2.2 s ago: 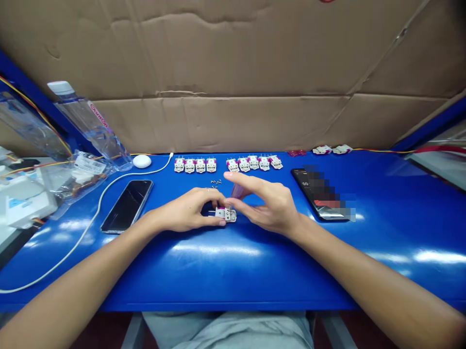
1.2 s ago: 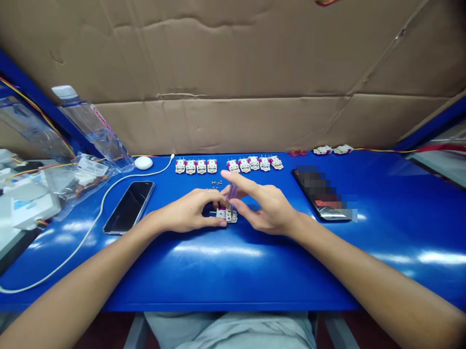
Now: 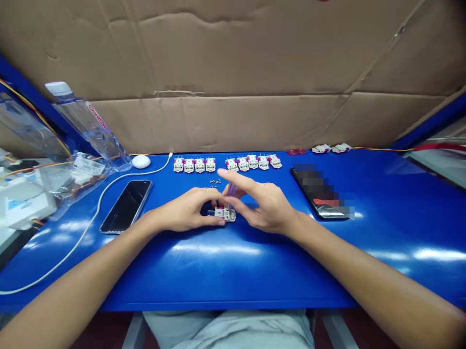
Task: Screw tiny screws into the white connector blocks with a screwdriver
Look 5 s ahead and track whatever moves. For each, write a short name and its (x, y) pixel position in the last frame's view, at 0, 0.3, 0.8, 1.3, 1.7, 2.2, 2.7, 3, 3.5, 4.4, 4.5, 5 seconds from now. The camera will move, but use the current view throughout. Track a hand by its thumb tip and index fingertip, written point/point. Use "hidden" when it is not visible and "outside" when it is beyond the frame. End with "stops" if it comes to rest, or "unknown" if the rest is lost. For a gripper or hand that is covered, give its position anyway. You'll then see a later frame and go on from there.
purple-handled screwdriver: (232, 191) (231, 191) (233, 190) (241, 196) (245, 187) (249, 182) (249, 182) (249, 183) (248, 180) (235, 187) (233, 188) (241, 184)
white and magenta connector block: (225, 213) (225, 214) (225, 214) (224, 215) (213, 209) (217, 170) (220, 164) stops
white and magenta connector block: (232, 165) (232, 165) (232, 165) (232, 165) (232, 165) (232, 165) (232, 165) (232, 165) (233, 161) (210, 211) (211, 211) (223, 216)
left hand: (229, 224)/(226, 214) (229, 224)/(225, 214) (228, 224)/(227, 213) (226, 225)/(228, 219) (223, 223)/(220, 199) (219, 178)/(223, 164) (224, 172)/(226, 160) (225, 171)/(226, 158) (234, 168)/(240, 151) (211, 222)/(213, 206) (210, 217)/(211, 207) (221, 198)/(212, 192)
right hand: (230, 199)/(215, 173) (228, 199)/(213, 175) (228, 200)/(215, 180) (225, 203)/(221, 187) (235, 193)/(230, 177) (237, 189)/(234, 174) (238, 189)/(233, 176) (238, 189)/(234, 175) (243, 188)/(237, 165) (228, 194)/(223, 187) (227, 194)/(222, 188) (236, 192)/(234, 181)

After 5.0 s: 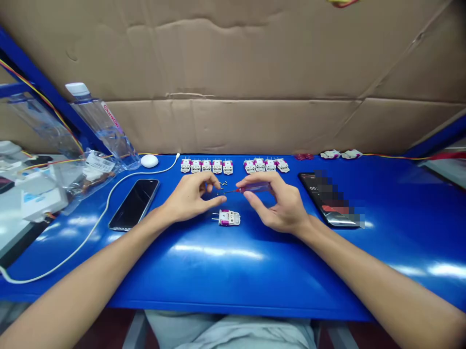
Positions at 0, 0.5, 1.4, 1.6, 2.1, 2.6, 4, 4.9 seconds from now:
purple-handled screwdriver: (250, 187) (251, 193) (241, 187) (241, 187) (237, 191) (235, 191) (241, 187) (249, 183)
left hand: (228, 200)/(219, 194) (226, 201)/(227, 202) (236, 213)/(232, 218) (237, 214)/(230, 217) (235, 215)/(230, 219) (227, 227)/(228, 218) (230, 228)/(236, 217) (230, 227)/(235, 216)
right hand: (245, 195)/(243, 184) (245, 200)/(243, 183) (236, 203)/(236, 169) (235, 202)/(237, 167) (235, 203)/(231, 175) (236, 203)/(229, 172) (238, 197)/(237, 172) (244, 194)/(245, 168)

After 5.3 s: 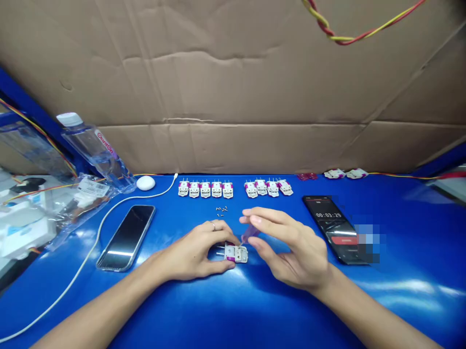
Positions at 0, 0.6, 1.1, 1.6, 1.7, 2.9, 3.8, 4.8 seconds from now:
purple-handled screwdriver: (250, 233) (247, 233) (247, 243) (243, 240) (246, 244) (247, 240) (248, 243) (244, 241)
right hand: (250, 239)/(245, 223) (248, 238)/(241, 225) (242, 245)/(237, 233) (246, 244)/(235, 227) (240, 249)/(231, 227) (242, 249)/(235, 220) (242, 244)/(236, 220) (243, 245)/(229, 223)

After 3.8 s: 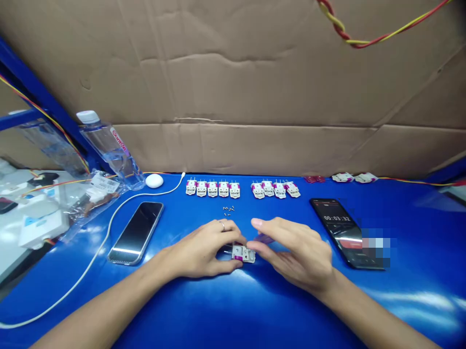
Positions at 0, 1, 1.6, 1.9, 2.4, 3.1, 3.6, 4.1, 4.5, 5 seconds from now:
right hand: (254, 240)/(252, 215) (255, 242)/(244, 217) (256, 240)/(244, 218) (252, 242)/(245, 219) (257, 241)/(243, 216) (256, 236)/(245, 216) (259, 238)/(246, 226) (252, 236)/(250, 227) (253, 239)/(247, 217) (259, 235)/(245, 211)

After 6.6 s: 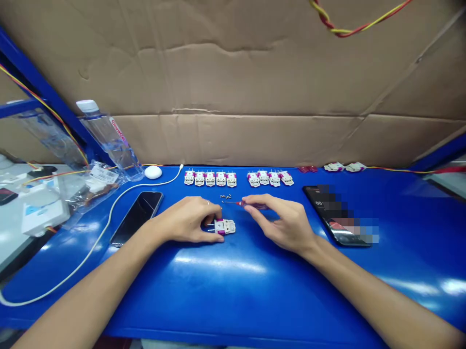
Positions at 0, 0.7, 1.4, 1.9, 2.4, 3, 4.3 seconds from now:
purple-handled screwdriver: (250, 204) (252, 206) (251, 212) (253, 214) (253, 215) (254, 214) (259, 209)
white and magenta connector block: (225, 227) (230, 232) stops
left hand: (223, 242)/(214, 227) (226, 225)/(220, 223) (223, 215)/(223, 215) (223, 219)/(219, 220) (223, 222)/(220, 223) (225, 222)/(223, 226) (237, 231)/(241, 231)
right hand: (248, 207)/(242, 204) (247, 211)/(240, 209) (249, 216)/(244, 213) (253, 215)/(243, 216) (254, 216)/(245, 216) (254, 214)/(246, 215) (252, 221)/(257, 191)

